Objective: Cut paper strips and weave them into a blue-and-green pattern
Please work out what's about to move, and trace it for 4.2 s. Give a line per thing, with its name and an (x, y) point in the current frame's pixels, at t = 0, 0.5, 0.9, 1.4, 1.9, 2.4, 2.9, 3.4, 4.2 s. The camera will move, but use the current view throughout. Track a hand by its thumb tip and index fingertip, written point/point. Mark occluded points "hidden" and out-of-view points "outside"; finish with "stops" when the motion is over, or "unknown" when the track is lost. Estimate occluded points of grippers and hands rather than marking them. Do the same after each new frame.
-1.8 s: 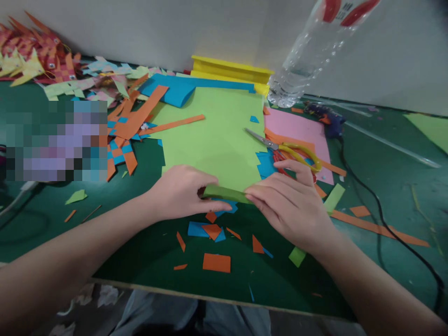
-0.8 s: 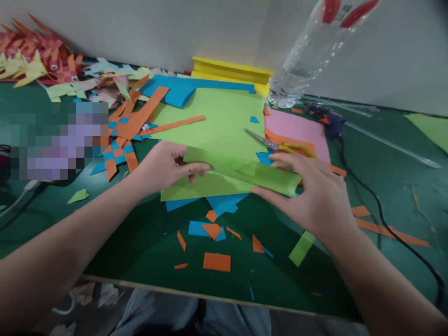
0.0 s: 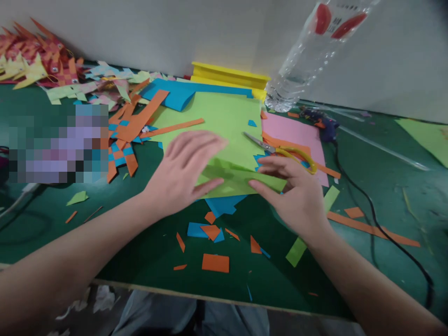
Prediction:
long folded green paper strip: (224, 175) (219, 187) (221, 188) (226, 191) (226, 192) (226, 193) (212, 218) (214, 231) (215, 237)
left hand: (226, 180)/(229, 145) (223, 189)/(220, 180) (224, 184)/(219, 176) (227, 184)/(214, 189) (226, 186)/(215, 189) (227, 189)/(214, 188) (230, 192)/(221, 196) (221, 197)/(206, 197) (221, 176)/(209, 182)
right hand: (249, 180)/(257, 163) (238, 192)/(241, 191) (239, 191)/(245, 205) (236, 196)/(241, 208) (237, 195)/(241, 212) (238, 193)/(247, 212) (253, 175)/(254, 182) (230, 176)/(234, 188) (222, 178)/(224, 190)

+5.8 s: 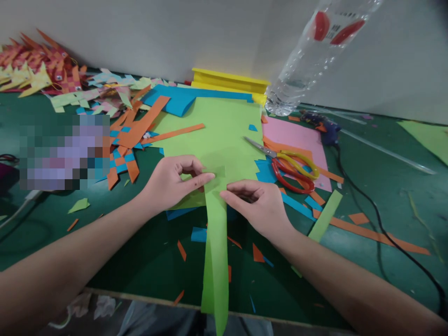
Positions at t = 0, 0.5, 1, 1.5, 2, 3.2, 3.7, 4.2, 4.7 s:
long folded green paper strip: (217, 239) (220, 242) (221, 238) (216, 227) (215, 220) (219, 237) (217, 235) (220, 244) (212, 248)
left hand: (216, 176)/(203, 184) (218, 176)/(205, 182) (228, 200)/(206, 204) (228, 193)/(207, 201) (222, 182)/(199, 195) (228, 193)/(208, 203) (227, 193)/(211, 202) (225, 202)/(206, 209) (224, 209)/(204, 214)
right hand: (218, 194)/(222, 194) (219, 191)/(223, 196) (224, 185)/(226, 194) (220, 191)/(222, 198) (213, 200)/(222, 210) (218, 193)/(238, 211) (212, 196)/(237, 209) (221, 188)/(240, 204) (226, 186)/(241, 198)

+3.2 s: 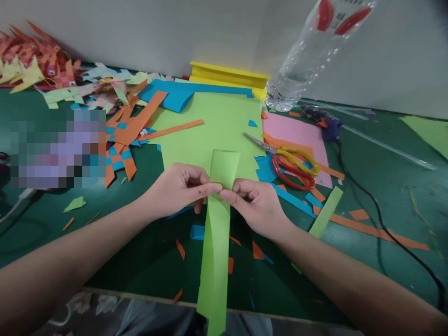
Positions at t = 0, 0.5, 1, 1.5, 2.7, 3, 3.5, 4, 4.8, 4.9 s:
long folded green paper strip: (218, 235) (216, 233) (219, 243) (211, 247) (211, 192) (209, 187) (209, 181) (188, 159) (166, 134) (175, 146)
left hand: (227, 191)/(207, 201) (226, 190)/(210, 199) (224, 200)/(205, 207) (223, 206)/(203, 212) (210, 165)/(197, 180) (204, 157)/(193, 174) (226, 194)/(214, 192) (200, 153)/(197, 152) (166, 144)/(171, 137) (170, 144)/(179, 141)
right hand: (217, 190)/(237, 209) (211, 194)/(237, 206) (220, 186)/(239, 201) (225, 183)/(240, 196) (215, 195)/(222, 202) (215, 194)/(223, 203) (212, 195)/(222, 205) (211, 199)/(216, 207) (240, 183)/(247, 212) (267, 164)/(263, 195)

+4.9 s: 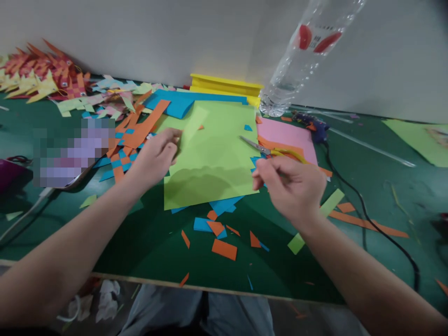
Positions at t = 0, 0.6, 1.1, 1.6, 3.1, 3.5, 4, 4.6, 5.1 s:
long folded green paper strip: (179, 147) (186, 188) (183, 180) (183, 179) (183, 186) (183, 186) (182, 186) (182, 187) (187, 187)
scissors with red and yellow handles: (272, 154) (272, 155) (275, 153) (274, 161) (262, 186) (260, 185) (258, 185) (251, 188) (261, 186)
left hand: (175, 146)/(183, 143) (212, 197)/(219, 177) (212, 183)/(211, 169) (208, 171)/(212, 163) (195, 174)/(218, 180) (190, 174)/(218, 178) (190, 174)/(218, 177) (191, 174)/(218, 178) (196, 176)/(219, 172)
right hand: (258, 159)/(257, 187) (278, 169)/(282, 158) (283, 163)/(285, 153) (277, 176)/(278, 158) (273, 194)/(262, 173) (271, 192)/(259, 175) (267, 194)/(260, 177) (261, 196)/(253, 178) (272, 193)/(265, 178)

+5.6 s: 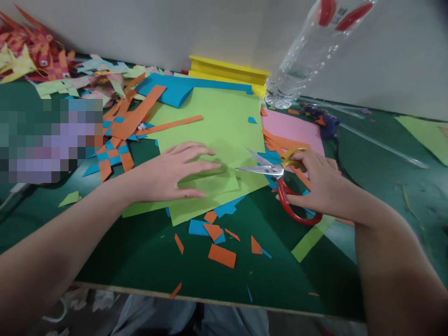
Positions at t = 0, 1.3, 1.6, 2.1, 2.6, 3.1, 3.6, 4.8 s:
long folded green paper strip: (186, 194) (192, 195) (192, 196) (192, 196) (193, 196) (192, 196) (192, 196) (200, 192)
scissors with red and yellow handles: (281, 172) (262, 186) (260, 187) (260, 187) (253, 191) (251, 193) (242, 195) (254, 191)
left hand: (205, 196)/(219, 167) (211, 182)/(222, 171) (210, 184)/(224, 177) (207, 182)/(225, 177) (209, 182)/(226, 177) (209, 183)/(225, 177) (210, 182)/(227, 177) (214, 181)/(224, 180)
right hand: (280, 192)/(285, 165) (271, 200)/(262, 174) (270, 198)/(260, 175) (271, 197)/(257, 174) (263, 202)/(257, 181) (262, 203)/(255, 181) (251, 206)/(247, 185) (264, 204)/(259, 182)

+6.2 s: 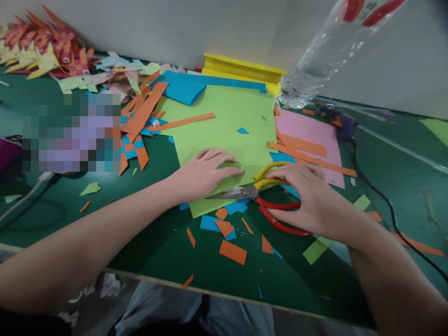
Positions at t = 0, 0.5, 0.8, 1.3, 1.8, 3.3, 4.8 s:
long folded green paper strip: (211, 191) (212, 189) (212, 189) (212, 189) (212, 189) (214, 189) (230, 181)
scissors with red and yellow handles: (255, 192) (254, 192) (253, 192) (247, 195) (243, 198) (224, 207) (283, 152)
left hand: (225, 176)/(239, 172) (206, 173)/(234, 176) (206, 172)/(235, 176) (210, 174)/(236, 176) (211, 174)/(236, 176) (208, 173)/(236, 175) (221, 190)/(226, 172)
right hand: (264, 204)/(267, 185) (265, 204)/(265, 184) (265, 203)/(261, 183) (257, 206)/(258, 185) (255, 210)/(253, 189) (239, 217)/(237, 201) (283, 167)/(286, 146)

